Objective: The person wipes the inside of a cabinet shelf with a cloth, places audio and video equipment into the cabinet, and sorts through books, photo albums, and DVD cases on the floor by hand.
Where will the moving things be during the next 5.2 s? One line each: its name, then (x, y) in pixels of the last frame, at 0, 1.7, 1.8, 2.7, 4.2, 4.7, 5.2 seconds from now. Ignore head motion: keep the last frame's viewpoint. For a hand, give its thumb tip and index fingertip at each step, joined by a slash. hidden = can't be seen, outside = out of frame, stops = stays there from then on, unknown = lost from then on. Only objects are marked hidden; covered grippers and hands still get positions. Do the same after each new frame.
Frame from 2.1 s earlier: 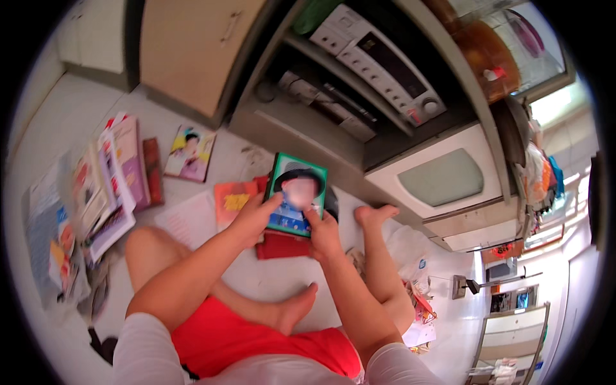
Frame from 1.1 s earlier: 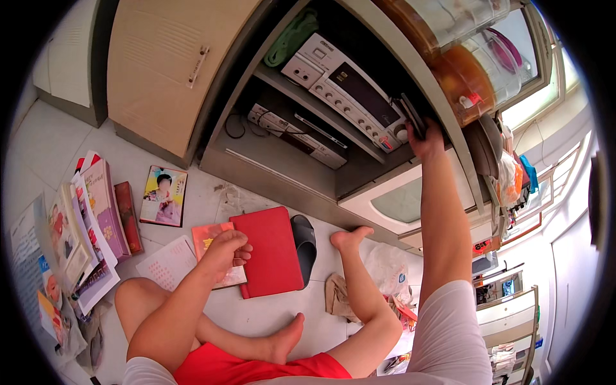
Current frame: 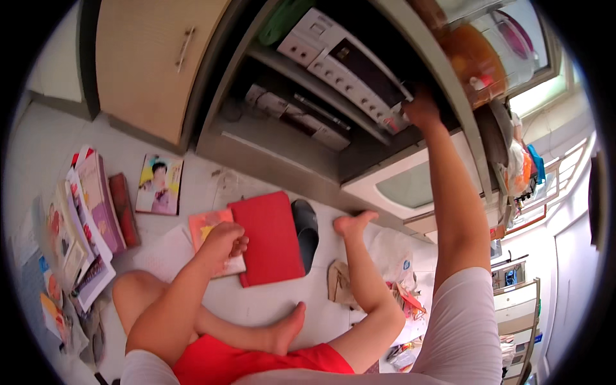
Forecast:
large red album: (269, 238) (424, 98) (425, 99) (416, 86) (418, 89) (423, 87) (423, 87)
left hand: (241, 227)/(243, 229) (243, 241)/(239, 238) (243, 241)/(239, 237) (401, 51)/(400, 52) (376, 107)/(369, 88) (199, 238)/(182, 225) (203, 231)/(197, 231)
right hand: (407, 97)/(421, 72) (448, 110)/(436, 109) (447, 108)/(435, 107) (450, 103)/(439, 92) (414, 117)/(433, 102) (290, 236)/(290, 226) (232, 255)/(233, 257)

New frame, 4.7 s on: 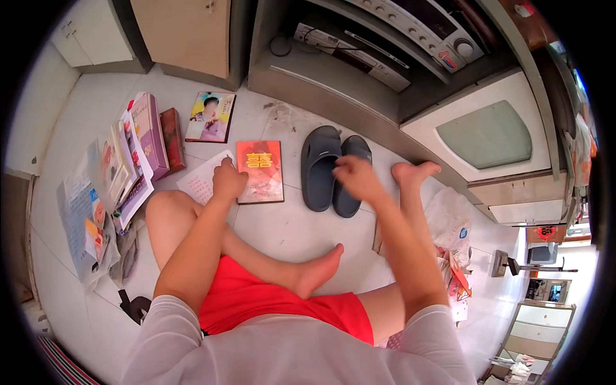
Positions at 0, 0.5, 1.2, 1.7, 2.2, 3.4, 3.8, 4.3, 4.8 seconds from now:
orange-red DVD case with yellow character: (260, 172) (264, 172) (296, 131) (361, 42) (381, 41) hidden hidden hidden hidden
purple photo album: (149, 133) (149, 133) (149, 133) (149, 133) (149, 133) (149, 133) (149, 133) (144, 128) (116, 138)
left hand: (247, 168)/(233, 156) (252, 161)/(247, 162) (258, 147)/(259, 145) (277, 153)/(277, 151) (281, 161)/(281, 160) (223, 146)/(219, 133) (139, 163)/(127, 154) (164, 157)/(158, 133) (100, 124)/(94, 110)
right hand: (337, 170)/(340, 162) (278, 187)/(281, 190) (320, 151)/(317, 152) (378, 58)/(375, 56) (401, 38)/(398, 36) (312, 221)/(310, 216) (302, 229)/(298, 225) (298, 234)/(294, 231) (298, 228)/(293, 227)

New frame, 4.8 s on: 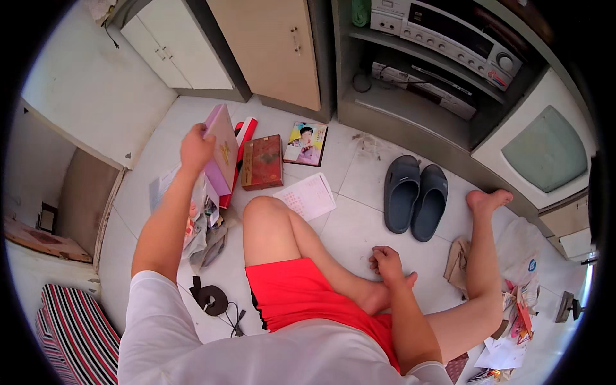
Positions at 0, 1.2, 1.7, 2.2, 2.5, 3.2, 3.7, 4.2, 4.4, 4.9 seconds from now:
purple photo album: (221, 149) (399, 46) (410, 8) outside outside stops
red and gold DVD box sleeve: (262, 162) (262, 162) (262, 162) (262, 162) (262, 162) (262, 160) (273, 146) (379, 214) (391, 226) (378, 231)
left hand: (209, 134)/(203, 123) (365, 121)/(337, 49) (387, 2)/outside (365, 78)/(358, 67) (271, 171)/(270, 163) (284, 171)/(251, 154) (271, 148)/(262, 145) (369, 229)/(348, 177) (385, 228)/(368, 195) (383, 250)/(377, 214)
right hand: (376, 249)/(372, 248) (473, 57)/(442, 48) (467, 2)/(444, 2) (432, 13)/(452, 11) (447, 22)/(459, 3) (377, 250)/(378, 244) (384, 246)/(383, 240) (395, 224)/(400, 207) (413, 240)/(404, 219) (405, 227)/(381, 211)

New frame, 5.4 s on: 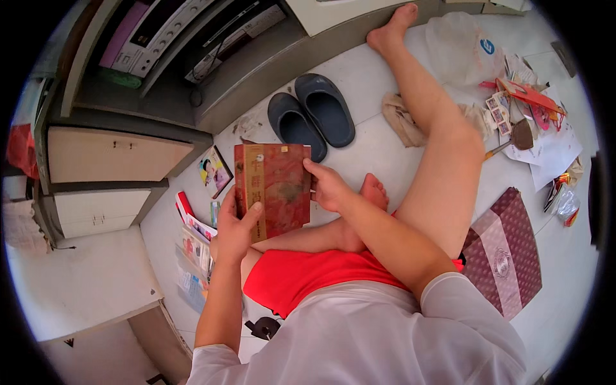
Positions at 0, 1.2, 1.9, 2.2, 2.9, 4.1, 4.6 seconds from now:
red and gold DVD box sleeve: (272, 190) (273, 172) (257, 171) stops
pair of white DVD cases with red covers: (307, 178) (329, 141) (313, 169) (307, 176) (291, 167) (291, 168) (308, 169)
left hand: (259, 202)/(245, 179) (258, 179)/(260, 174) (326, 176)/(306, 152) (319, 175)/(295, 156) (233, 169)/(257, 161) (223, 182)/(250, 162) (312, 176)/(295, 159)
right hand: (306, 156)/(296, 162) (352, 122)/(336, 124) (320, 147)/(298, 155) (308, 164)/(297, 152) (349, 126)/(318, 132) (353, 120)/(317, 125) (323, 142)/(296, 157)

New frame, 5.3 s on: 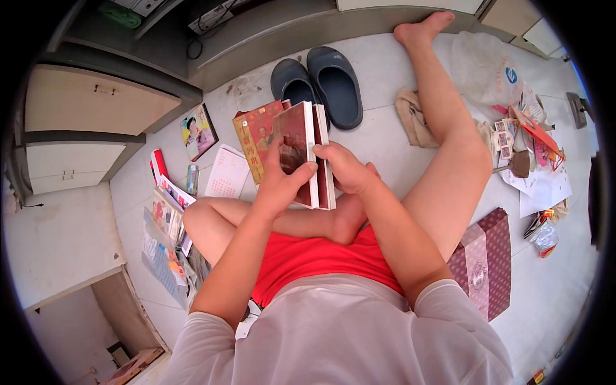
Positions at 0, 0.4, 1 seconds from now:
pair of white DVD cases with red covers: (305, 155) (298, 156) (281, 145)
left hand: (312, 162)/(287, 136) (307, 162)/(284, 136) (201, 154)/(237, 132)
right hand: (315, 144)/(296, 143) (310, 146)/(294, 143) (348, 121)/(319, 120)

